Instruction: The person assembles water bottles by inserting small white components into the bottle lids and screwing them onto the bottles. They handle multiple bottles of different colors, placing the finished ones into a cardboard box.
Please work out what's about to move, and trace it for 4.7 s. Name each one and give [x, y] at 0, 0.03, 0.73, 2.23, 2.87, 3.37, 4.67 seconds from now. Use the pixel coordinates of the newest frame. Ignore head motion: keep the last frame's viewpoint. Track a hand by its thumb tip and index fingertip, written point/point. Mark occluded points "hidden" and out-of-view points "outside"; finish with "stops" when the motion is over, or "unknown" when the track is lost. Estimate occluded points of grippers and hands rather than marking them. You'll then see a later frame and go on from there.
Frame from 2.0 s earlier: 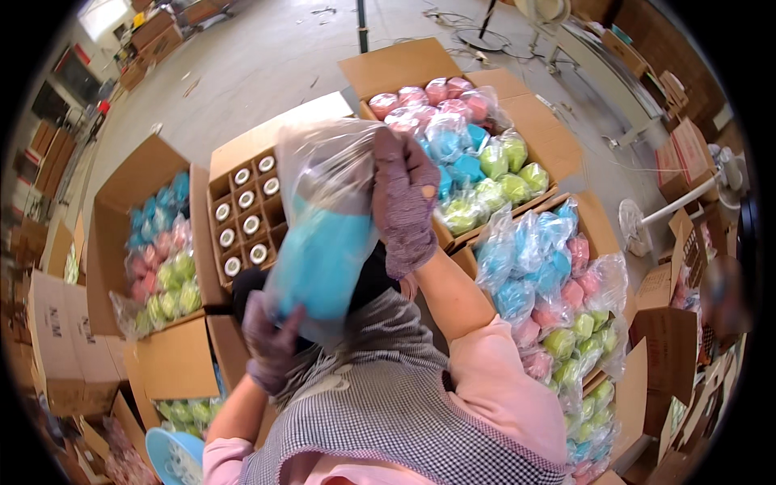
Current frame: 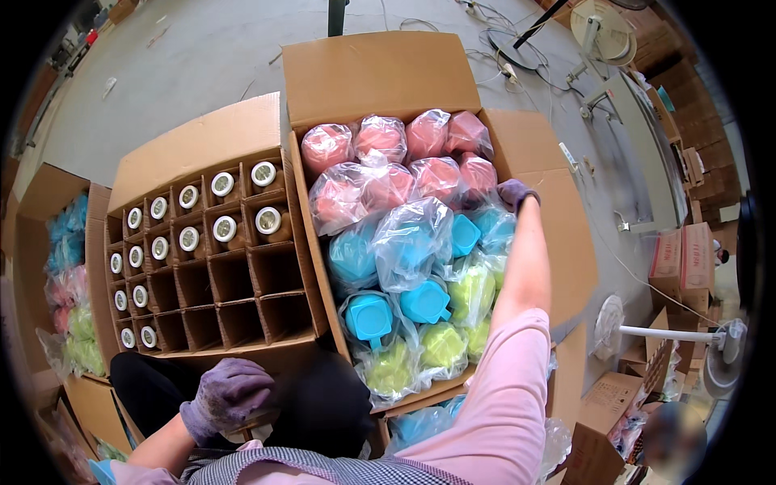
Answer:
pink bottle in plastic bag: [477, 176] [477, 177] [520, 153] [150, 480] [161, 446] [153, 417] [178, 479]
gray screw-on bottle cap: hidden hidden hidden [110, 443] hidden hidden [115, 478]
left hand: [267, 394]/[270, 384] [263, 393]/[266, 383] [241, 384]/[242, 374] [117, 451]/[107, 440] [99, 424]/[95, 413] [84, 382]/[70, 357] outside/[155, 470]
right hand: [493, 183]/[498, 188] [493, 187]/[498, 191] [544, 168]/[540, 166] [121, 460]/[106, 429] [81, 444]/[108, 419] [85, 398]/[98, 382] outside/[102, 464]

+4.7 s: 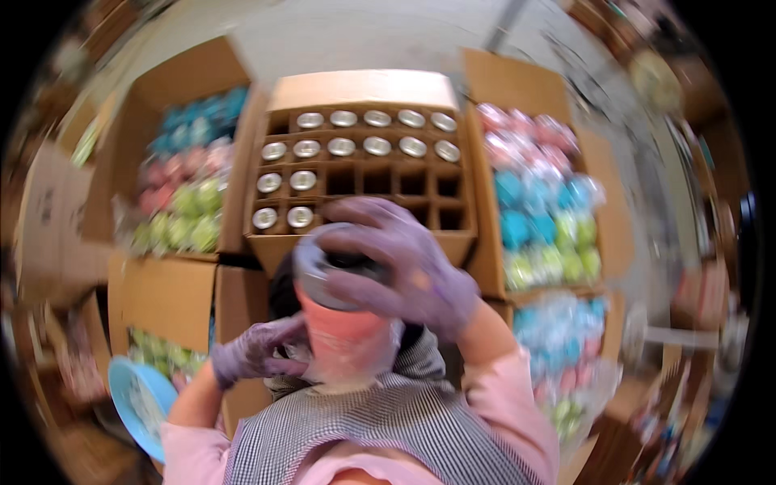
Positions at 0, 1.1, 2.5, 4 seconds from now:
pink bottle in plastic bag: [348, 325] [349, 312] [319, 302] [319, 302]
gray screw-on bottle cap: [339, 267] [339, 237] [294, 160] hidden
silver glass bottle liner: [299, 217] [299, 217] hidden [280, 143]
left hand: [299, 369]/[308, 318] [324, 290]/[318, 209] [303, 192]/[267, 135] [209, 148]/[267, 122]
right hand: [336, 287]/[329, 243] [378, 201]/[365, 150] [291, 154]/[290, 136] [271, 204]/[239, 151]

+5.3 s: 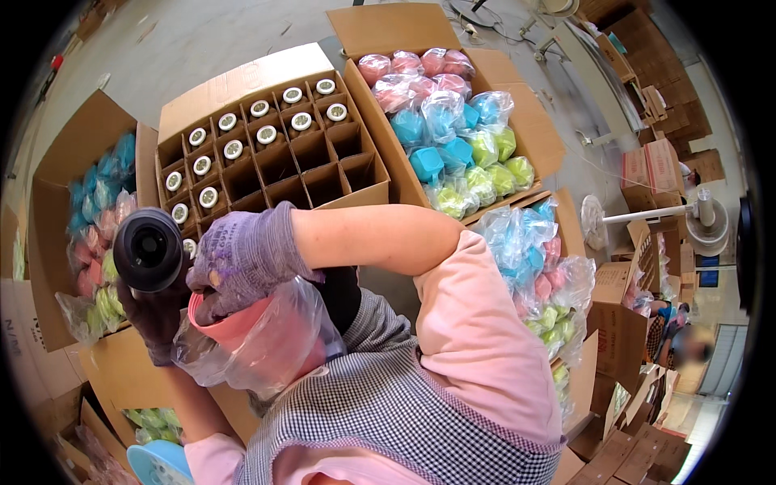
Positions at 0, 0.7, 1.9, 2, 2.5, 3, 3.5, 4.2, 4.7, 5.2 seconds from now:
pink bottle in plastic bag: [261, 337] [261, 317] [268, 346] [273, 341] [255, 329] [322, 357] [309, 384] [321, 367] [307, 333] [305, 367]
gray screw-on bottle cap: [149, 250] [163, 257] [245, 268] [248, 259] [231, 265] [369, 323] [316, 396] [338, 334] [283, 308] [309, 336]
left hand: [116, 282]/[144, 244] [135, 300]/[132, 244] [259, 292]/[232, 247] [259, 291]/[238, 243] [196, 276]/[173, 226] [219, 252]/[263, 240] [338, 369]/[338, 321] [319, 370]/[278, 321] [311, 350]/[268, 310] [313, 372]/[260, 321]
right hand: [220, 314]/[211, 290] [283, 353]/[258, 234] [224, 226]/[197, 244] [232, 220]/[201, 239] [286, 157]/[254, 191] [289, 383]/[209, 286] [359, 436]/[272, 417] [344, 364]/[276, 325] [310, 351]/[255, 307] [332, 350]/[258, 332]

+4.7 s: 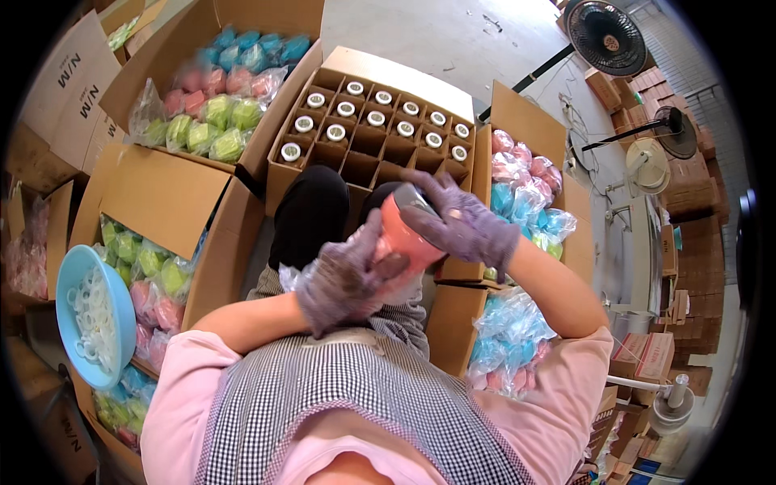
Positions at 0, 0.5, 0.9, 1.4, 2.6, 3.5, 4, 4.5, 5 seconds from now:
pink bottle in plastic bag: [400, 249] [379, 273] [388, 261] [356, 277] [332, 242] [395, 200] [248, 39] [295, 71] [282, 71]
gray screw-on bottle cap: [416, 212] [413, 245] [411, 221] [398, 256] [338, 193] [407, 183] [289, 51] hidden hidden
left hand: [391, 264]/[377, 217] [386, 278]/[383, 212] [380, 260]/[369, 206] [355, 255]/[372, 219] [337, 102]/[336, 93] [338, 187]/[356, 182] [231, 54]/[230, 53] [286, 81]/[279, 79] [267, 71]/[268, 60]
right hand: [416, 250]/[401, 196] [422, 265]/[395, 209] [411, 268]/[379, 216] [412, 262]/[381, 229] [349, 239]/[344, 184] [402, 240]/[421, 199] [289, 77]/[287, 73] [305, 127]/[302, 132] [439, 151]/[452, 135]

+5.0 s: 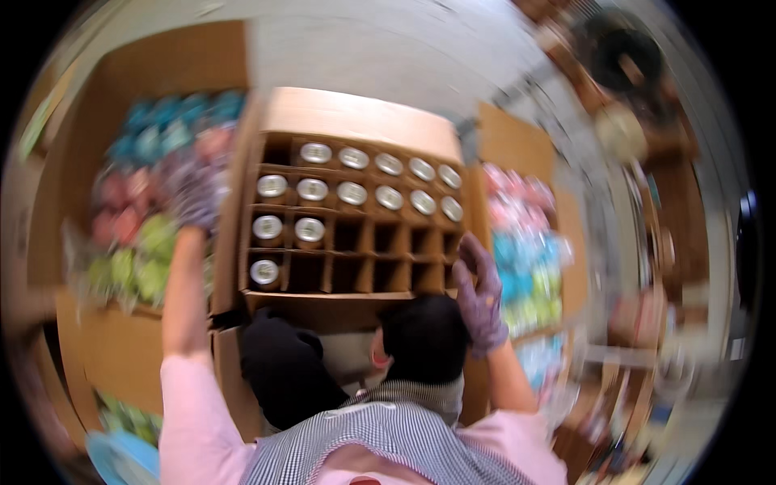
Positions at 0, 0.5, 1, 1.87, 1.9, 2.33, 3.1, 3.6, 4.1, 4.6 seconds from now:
pink bottle in plastic bag: [215, 145] hidden hidden [197, 139] stops
green bottle in plastic bag: hidden [437, 455] [437, 455] [516, 394] [532, 384] [593, 225] [551, 213] stops
left hand: [197, 165]/[193, 149] [362, 278]/[366, 265] [454, 355]/[460, 337] [444, 360]/[449, 344] [445, 357]/[449, 341] [396, 290]/[392, 278] [387, 288]/[384, 278] [409, 299]/[408, 289] [403, 306]/[399, 297] [397, 304]/[396, 296]
right hand: [454, 265]/[464, 236] [426, 462]/[420, 462] [400, 447]/[402, 444] [531, 395]/[532, 385] [551, 385]/[553, 373] [589, 212]/[585, 206] [529, 230]/[528, 226] [494, 196]/[500, 199] [495, 202]/[501, 201] [516, 224]/[519, 227]

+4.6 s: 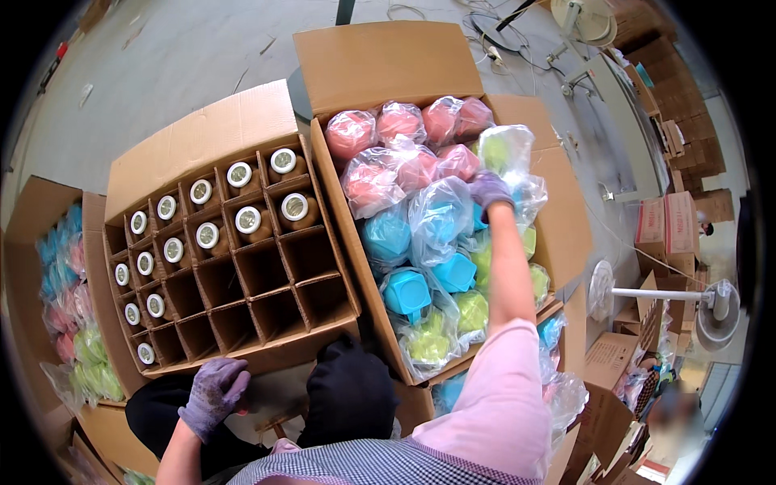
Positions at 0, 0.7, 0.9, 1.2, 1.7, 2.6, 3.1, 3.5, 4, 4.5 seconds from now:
pink bottle in plastic bag: [457, 164] [476, 158] [472, 146] [537, 209] outside outside outside outside outside outside
left hand: [245, 377]/[243, 366] [242, 370]/[239, 357] [231, 351]/[229, 339] [283, 329]/[293, 308] [205, 429]/[233, 406] outside/[226, 463] outside/[215, 466] [282, 484]/[230, 467] outside/[235, 464] [239, 469]/[240, 460]
right hand: [461, 180]/[472, 181] [470, 185]/[477, 185] [452, 176]/[468, 168] [478, 211]/[505, 199] [315, 442]/[300, 422] [163, 446]/[170, 410] [146, 422]/[155, 391] [171, 479]/[166, 468] [162, 470]/[169, 442] outside/[199, 474]

